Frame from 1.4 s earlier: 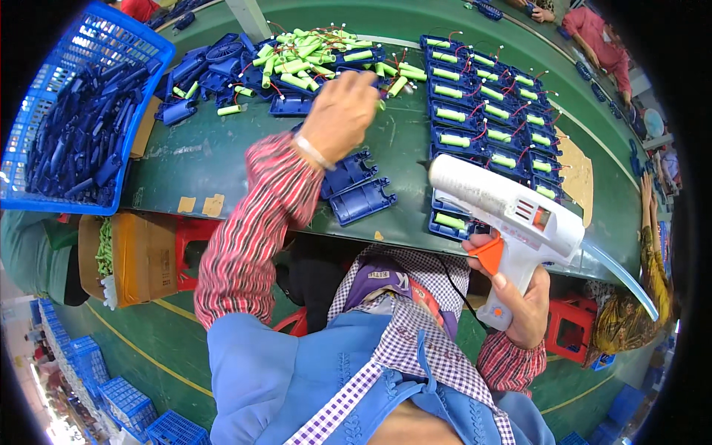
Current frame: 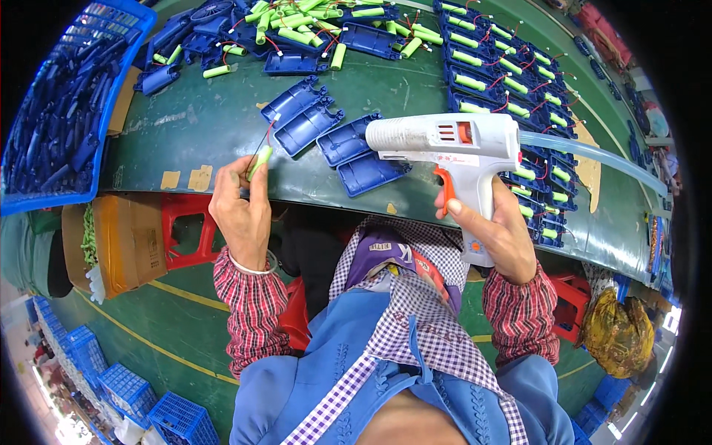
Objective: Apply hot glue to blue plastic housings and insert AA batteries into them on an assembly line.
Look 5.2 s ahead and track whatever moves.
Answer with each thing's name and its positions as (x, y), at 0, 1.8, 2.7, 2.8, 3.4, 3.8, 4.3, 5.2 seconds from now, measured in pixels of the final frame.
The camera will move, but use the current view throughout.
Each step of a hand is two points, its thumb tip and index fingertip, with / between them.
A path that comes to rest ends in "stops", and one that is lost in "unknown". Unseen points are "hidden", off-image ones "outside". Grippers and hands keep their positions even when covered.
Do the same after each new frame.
white hot glue gun: (456, 150) (469, 164) (472, 191) (477, 191) (486, 195) (484, 200) (475, 184) (491, 201)
green battery with wire: (260, 162) (347, 138) stops
green battery with wire: (216, 71) (218, 70) (221, 116) (220, 117) (350, 153) (365, 169) (364, 170) (352, 170)
left hand: (261, 165)/(251, 157) (218, 78)/(213, 64) (221, 120)/(210, 122) (221, 122)/(209, 123) (340, 164)/(329, 149) (360, 176)/(353, 163) (360, 175)/(352, 165) (344, 157)/(342, 153)
right hand: (452, 202)/(450, 179) (467, 221)/(458, 183) (468, 246)/(464, 217) (472, 245)/(467, 217) (481, 249)/(478, 222) (479, 257)/(475, 227) (467, 245)/(469, 212) (481, 264)/(473, 226)

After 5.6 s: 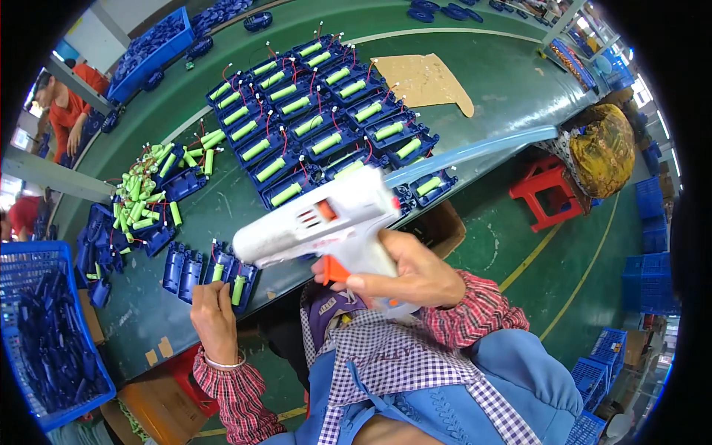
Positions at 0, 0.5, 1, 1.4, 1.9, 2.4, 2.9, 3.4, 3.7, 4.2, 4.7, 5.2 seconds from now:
white hot glue gun: (328, 222) (489, 132) (490, 137) (460, 137) (375, 158) (335, 179) (312, 186) (226, 240) (226, 244) (246, 227) (247, 226) (257, 232)
green battery with wire: (217, 274) (235, 119) hidden hidden hidden hidden hidden hidden hidden hidden hidden hidden
green battery with wire: (237, 290) (248, 148) hidden hidden hidden hidden hidden hidden hidden hidden hidden hidden
green battery with wire: hidden hidden hidden hidden hidden hidden (114, 236) (172, 283) (172, 283) (169, 281) (169, 280) (215, 263)
blue plastic housing: (220, 268) (240, 119) hidden hidden hidden hidden hidden hidden hidden hidden hidden hidden
blue plastic housing: (244, 287) (258, 145) hidden hidden hidden hidden hidden hidden hidden hidden hidden hidden
blue plastic housing: (191, 276) (191, 276) (191, 276) (193, 277) (195, 279) (230, 287) stops
blue plastic housing: (175, 267) (175, 267) (175, 267) (175, 267) (185, 259) (223, 258) stops
blue plastic housing: (161, 239) (161, 239) (161, 239) (161, 239) (161, 239) (202, 237) stops
left hand: (223, 287)/(220, 287) (238, 136)/(231, 138) (260, 68)/(260, 71) (267, 77)/(264, 72) (192, 257)/(168, 238) (195, 247)/(174, 237) (88, 235)/(97, 232) (173, 285)/(156, 286) (177, 288)/(163, 284) (170, 289)/(165, 294) (173, 283)/(166, 284) (215, 268)/(205, 265)
right hand: (350, 283)/(331, 249) (492, 184)/(474, 149) (499, 190)/(480, 159) (472, 187)/(456, 156) (401, 216)/(383, 182) (365, 237)/(350, 199) (342, 248)/(327, 208) (250, 281)/(245, 260) (250, 286)/(249, 266) (270, 270)/(269, 249) (269, 265)/(263, 240) (279, 276)/(273, 247)

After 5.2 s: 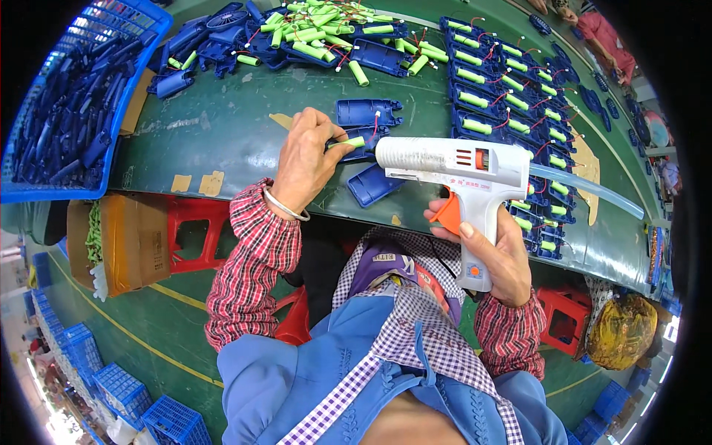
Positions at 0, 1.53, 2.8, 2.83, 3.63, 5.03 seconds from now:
white hot glue gun: (465, 169) (453, 161) (459, 204) (462, 205) (489, 206) (484, 204)
green battery with wire: (357, 72) (357, 72) (249, 140) (249, 141) (374, 174) (373, 178)
left hand: (348, 149)/(341, 137) (332, 103)/(333, 96) (254, 141)/(244, 134) (254, 143)/(246, 132) (376, 176)/(368, 164) (373, 181)/(368, 168)
right hand: (464, 220)/(454, 188) (451, 215)/(447, 194) (458, 257)/(454, 229) (461, 257)/(456, 228) (483, 255)/(477, 231) (477, 255)/(474, 232)

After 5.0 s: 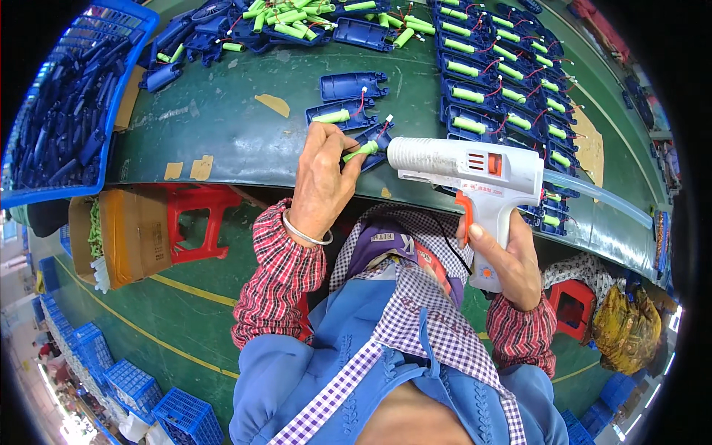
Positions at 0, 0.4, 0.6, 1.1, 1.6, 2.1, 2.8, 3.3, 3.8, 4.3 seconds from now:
white hot glue gun: (478, 174) (494, 178) (491, 177) (562, 183) (595, 218) (571, 197) (543, 138) (535, 112) (523, 113) (519, 107)
green battery with wire: (330, 117) (330, 117) (331, 123) (372, 68) hidden hidden hidden hidden hidden hidden
green battery with wire: (360, 152) (353, 150) (351, 150) (394, 101) hidden hidden hidden hidden hidden hidden
blue plastic housing: (368, 149) (368, 149) (367, 149) (426, 102) hidden hidden hidden hidden hidden hidden
blue plastic housing: (339, 116) (339, 116) (339, 119) (381, 66) hidden hidden hidden hidden hidden hidden
heap of blue plastic housings: (191, 36) (191, 36) (191, 36) (191, 36) (191, 36) (191, 36) (194, 41) (218, 36) (205, 58) (207, 51)
left hand: (361, 156)/(355, 143) (336, 141)/(329, 132) (337, 141)/(329, 139) (375, 88)/(368, 85) (507, 61)/(503, 61) outside (202, 23)/(180, 25) outside/(208, 3) (220, 26)/(203, 30) (194, 17)/(184, 20)
right hand: (473, 228)/(470, 204) (493, 235)/(479, 198) (485, 236)/(475, 199) (552, 234)/(542, 194) (583, 259)/(579, 226) (563, 238)/(557, 207) (539, 190)/(528, 161) (534, 159)/(523, 138) (524, 163)/(511, 137) (521, 156)/(508, 132)

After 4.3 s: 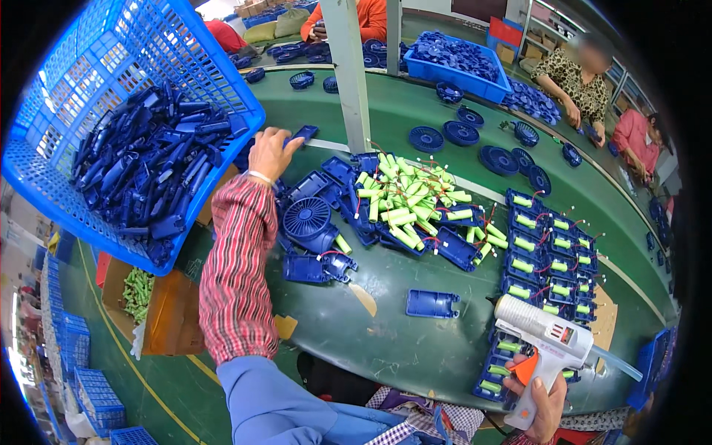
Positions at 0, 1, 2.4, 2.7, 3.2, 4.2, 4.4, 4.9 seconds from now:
white hot glue gun: (550, 337) (547, 342) (551, 383) (553, 380) (549, 385) (582, 358) (588, 348) (578, 329)
round blue fan grille: (307, 217) (307, 217) (309, 178) (355, 194) hidden hidden hidden hidden
heap of blue plastic housings: (311, 200) (293, 217) (336, 267) stops
left hand: (302, 140)/(289, 136) (302, 186)/(291, 171) (287, 184)/(291, 189) (330, 190)/(337, 192) (380, 133)/(374, 129) (400, 120)/(397, 120) (408, 99)/(405, 99) (379, 110)/(375, 103)
right hand: (536, 380)/(535, 354) (532, 386)/(533, 361) (536, 421)/(535, 389) (539, 420)/(538, 389) (534, 425)/(535, 393) (569, 399)/(566, 371) (579, 382)/(575, 360) (565, 361)/(567, 351)

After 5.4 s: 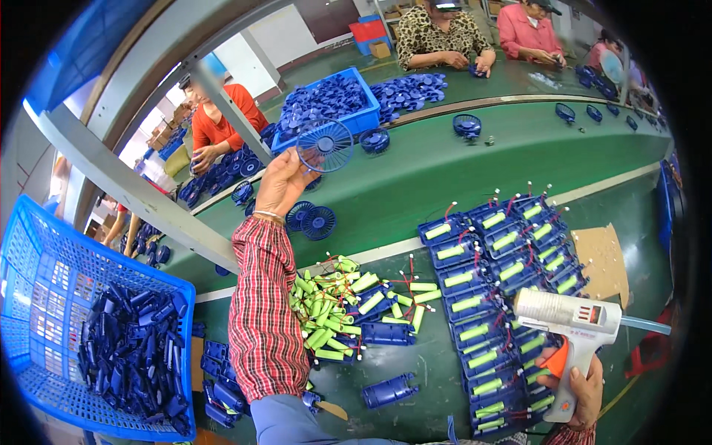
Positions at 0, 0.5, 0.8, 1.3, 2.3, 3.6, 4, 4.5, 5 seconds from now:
white hot glue gun: (575, 320) (609, 365) (622, 392) (628, 396) (628, 382) (550, 419) (547, 423) (543, 421) (518, 421)
green battery with wire: (303, 380) (303, 380) (303, 380) (303, 380) (303, 380) (303, 380) (303, 380) (292, 350) (309, 397)
blue plastic housing: hidden hidden hidden hidden hidden (369, 407) (395, 404) stops
blue plastic housing: hidden hidden hidden hidden hidden (387, 430) (402, 426) stops
round blue fan grille: (325, 146) (446, 189) (601, 278) hidden hidden hidden hidden hidden hidden
left hand: (292, 152)/(307, 147) (416, 186)/(414, 189) (575, 273)/(573, 264) (663, 233)/(666, 213) outside (388, 410)/(367, 414) (326, 384)/(315, 390) (294, 354)/(285, 357) (306, 402)/(301, 398)
right hand: (575, 365)/(567, 339) (600, 411)/(594, 381) (606, 430)/(606, 404) (617, 428)/(616, 403) (617, 423)/(612, 390) outside/(544, 421) outside/(537, 427) outside/(530, 428) outside/(512, 424)

